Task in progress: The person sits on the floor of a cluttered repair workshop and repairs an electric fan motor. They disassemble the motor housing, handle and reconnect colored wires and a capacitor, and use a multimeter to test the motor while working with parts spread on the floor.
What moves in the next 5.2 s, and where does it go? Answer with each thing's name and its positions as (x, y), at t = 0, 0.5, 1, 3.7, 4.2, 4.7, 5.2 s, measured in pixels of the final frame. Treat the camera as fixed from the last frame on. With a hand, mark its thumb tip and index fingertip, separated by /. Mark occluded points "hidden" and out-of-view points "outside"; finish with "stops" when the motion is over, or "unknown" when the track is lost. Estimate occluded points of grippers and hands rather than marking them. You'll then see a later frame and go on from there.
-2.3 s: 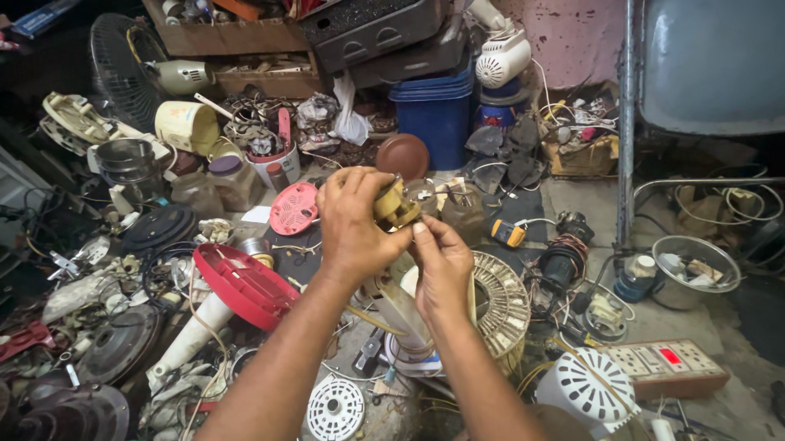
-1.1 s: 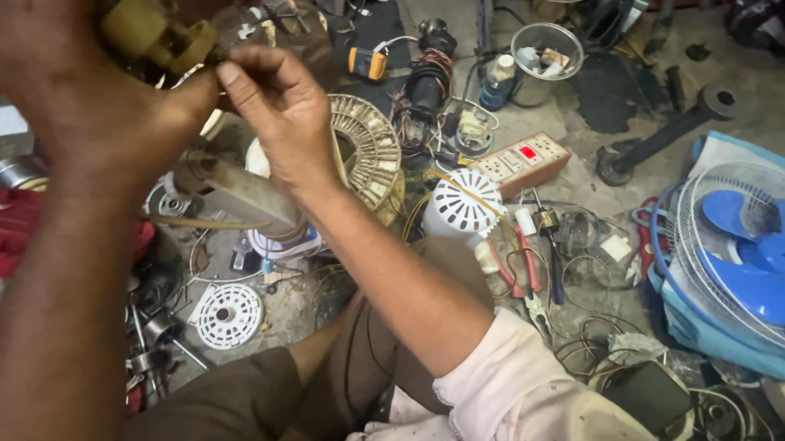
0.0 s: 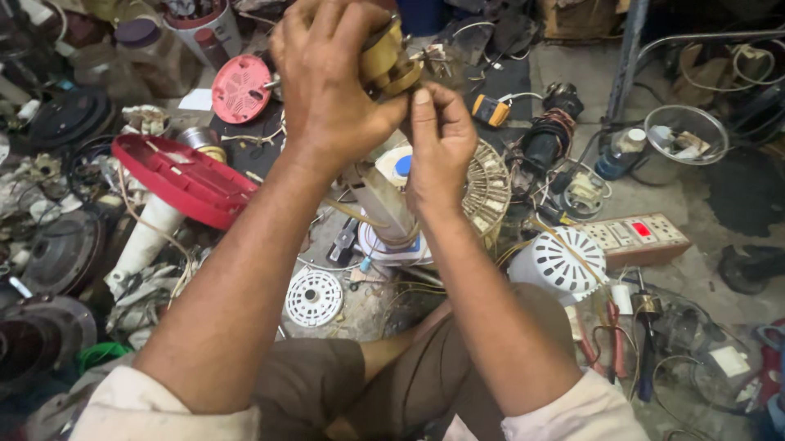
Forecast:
white table fan with exposed motor: (380, 202) (382, 219) (399, 240) hidden (423, 266) (422, 276) (439, 258)
right hand: (424, 85)/(418, 79) (430, 106)/(429, 99) (445, 117)/(445, 113) outside (572, 419)/(572, 402) (661, 333)/(670, 323) (557, 197)/(562, 175)

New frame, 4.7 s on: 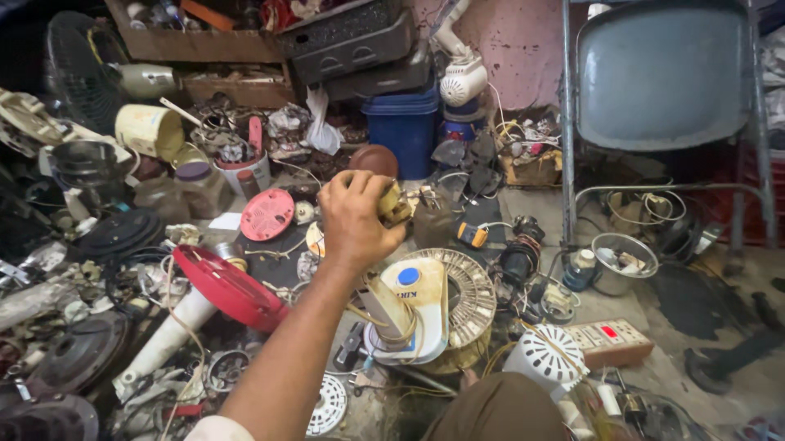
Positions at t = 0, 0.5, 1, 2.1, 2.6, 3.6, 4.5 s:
white table fan with exposed motor: (384, 300) (396, 285) (377, 280) (398, 291) (416, 277) (405, 285) (407, 287)
yellow-handled screwdriver: hidden (476, 242) (409, 254) (444, 369) (494, 281) (426, 265) (422, 265)
left hand: (400, 225)/(390, 182) (418, 218)/(414, 177) (398, 224)/(394, 182) (427, 246)/(430, 205) (423, 222)/(414, 182) (410, 228)/(399, 191) (412, 229)/(401, 194)
right hand: (596, 390)/(603, 382) (484, 259)/(486, 244) (416, 264)/(411, 252) (420, 350)/(439, 351) (481, 286)/(482, 280) (427, 274)/(427, 255) (425, 275)/(422, 258)

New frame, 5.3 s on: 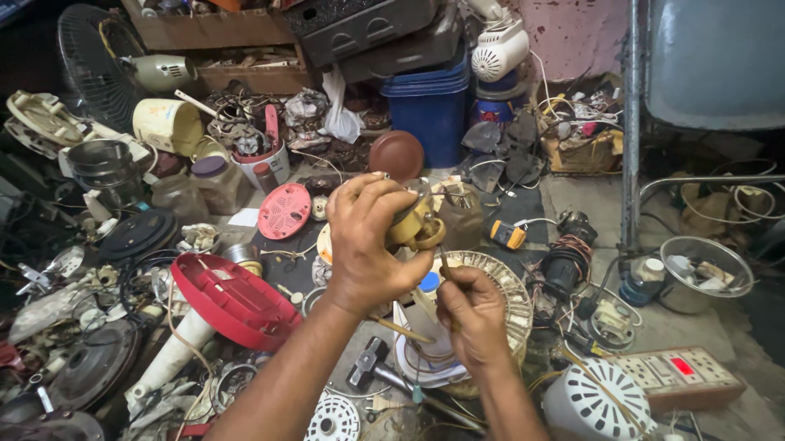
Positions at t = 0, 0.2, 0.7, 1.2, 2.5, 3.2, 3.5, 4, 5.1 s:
white table fan with exposed motor: (421, 316) (419, 318) (422, 317) (421, 322) (427, 333) (427, 306) (434, 296) (449, 310) (449, 300)
yellow-handled screwdriver: (445, 274) (450, 289) (451, 288) (454, 292) (481, 320) hidden hidden hidden (491, 259)
left hand: (426, 244)/(411, 198) (426, 247)/(412, 200) (425, 251)/(410, 203) (429, 258)/(416, 210) (451, 271)/(448, 221) (366, 239)/(369, 187) (297, 291)/(295, 272) (448, 208)/(403, 175) (405, 171)/(402, 184)
right hand: (453, 282)/(446, 275) (456, 285)/(447, 277) (457, 284)/(447, 281) (463, 286)/(451, 286) (480, 292)/(472, 290) (409, 334)/(442, 294) (424, 324)/(454, 283) (451, 326)/(468, 274) (469, 231)/(465, 231)

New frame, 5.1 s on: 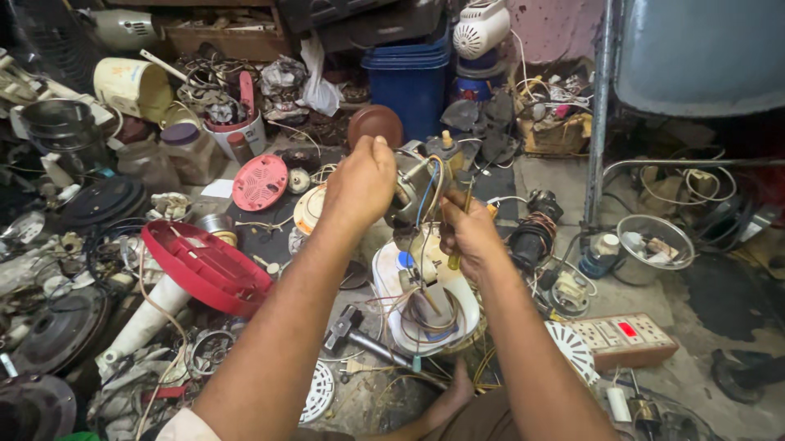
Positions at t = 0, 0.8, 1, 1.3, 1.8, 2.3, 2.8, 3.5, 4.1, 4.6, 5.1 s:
white table fan with exposed motor: (421, 263) (420, 264) (418, 268) (416, 266) (422, 262) (444, 293) (387, 271) (382, 273) (379, 274) (384, 276) (385, 279)
yellow-handled screwdriver: (461, 227) (465, 236) (469, 248) (475, 248) (499, 237) (496, 267) (415, 235) (408, 241) (421, 237) (434, 245) (433, 248)
left hand: (381, 137)/(378, 151) (389, 145)/(400, 162) (388, 152)/(400, 168) (385, 150)/(388, 170) (394, 146)/(403, 146) (474, 222)/(468, 155) (390, 202)/(368, 152) (385, 207)/(359, 155) (382, 212)/(361, 157) (403, 218)/(380, 165) (408, 219)/(386, 166)
right hand: (442, 200)/(438, 199) (440, 218)/(446, 215) (442, 230)/(446, 221) (459, 218)/(455, 208) (476, 215)/(472, 211) (484, 252)/(493, 226) (423, 250)/(417, 226) (417, 251)/(407, 232) (413, 249)/(415, 226) (428, 252)/(428, 245) (433, 259)/(434, 246)

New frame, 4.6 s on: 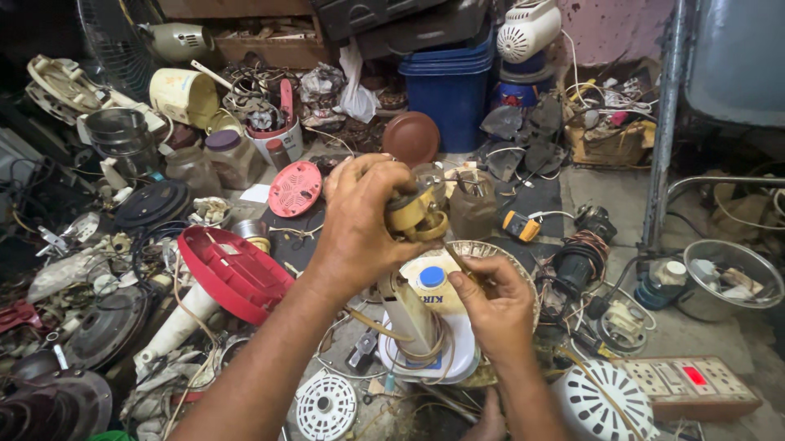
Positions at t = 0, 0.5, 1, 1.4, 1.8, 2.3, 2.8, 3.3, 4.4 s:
white table fan with exposed motor: (407, 306) (409, 309) (410, 312) (408, 309) (408, 311) (411, 313) (422, 332) (428, 337) (421, 320)
yellow-handled screwdriver: (466, 269) (465, 272) (465, 275) (464, 280) (468, 291) (465, 279) (487, 280) (513, 305) outside
left hand: (432, 242)/(407, 184) (437, 242)/(414, 186) (443, 249)/(423, 190) (437, 245)/(417, 187) (436, 248)/(418, 190) (443, 247)/(421, 190) (468, 268)/(461, 207) (457, 257)/(485, 200) (378, 191)/(393, 178)
right hand: (459, 278)/(460, 269) (465, 284)/(467, 270) (466, 285)/(456, 270) (479, 286)/(465, 276) (477, 286)/(462, 279) (474, 290)/(465, 275) (480, 285)/(474, 262) (496, 266)/(497, 265) outside

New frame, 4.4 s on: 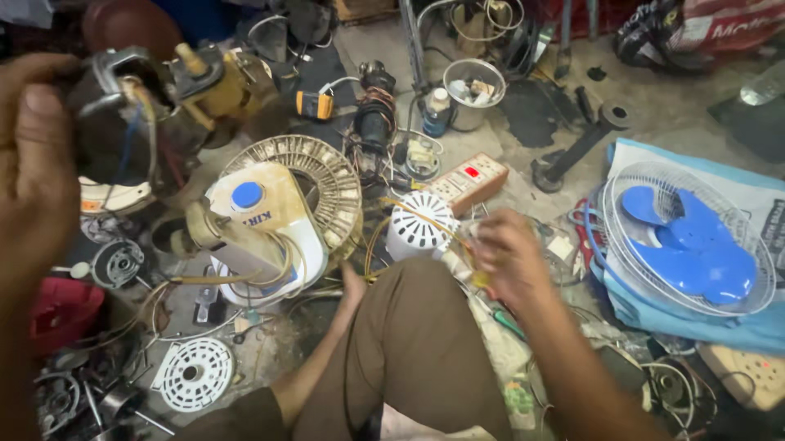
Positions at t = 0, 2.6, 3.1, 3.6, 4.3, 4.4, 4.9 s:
white table fan with exposed motor: (227, 233) hidden (223, 203) (197, 211) (238, 206) (241, 195) (270, 135)
yellow-handled screwdriver: (476, 267) (520, 336) hidden hidden hidden hidden hidden
right hand: (486, 233)/(488, 224) (511, 332)/(514, 330) (414, 180)/(412, 165) (268, 134)/(270, 127) (214, 21)/(211, 20) (218, 8)/(210, 11) outside

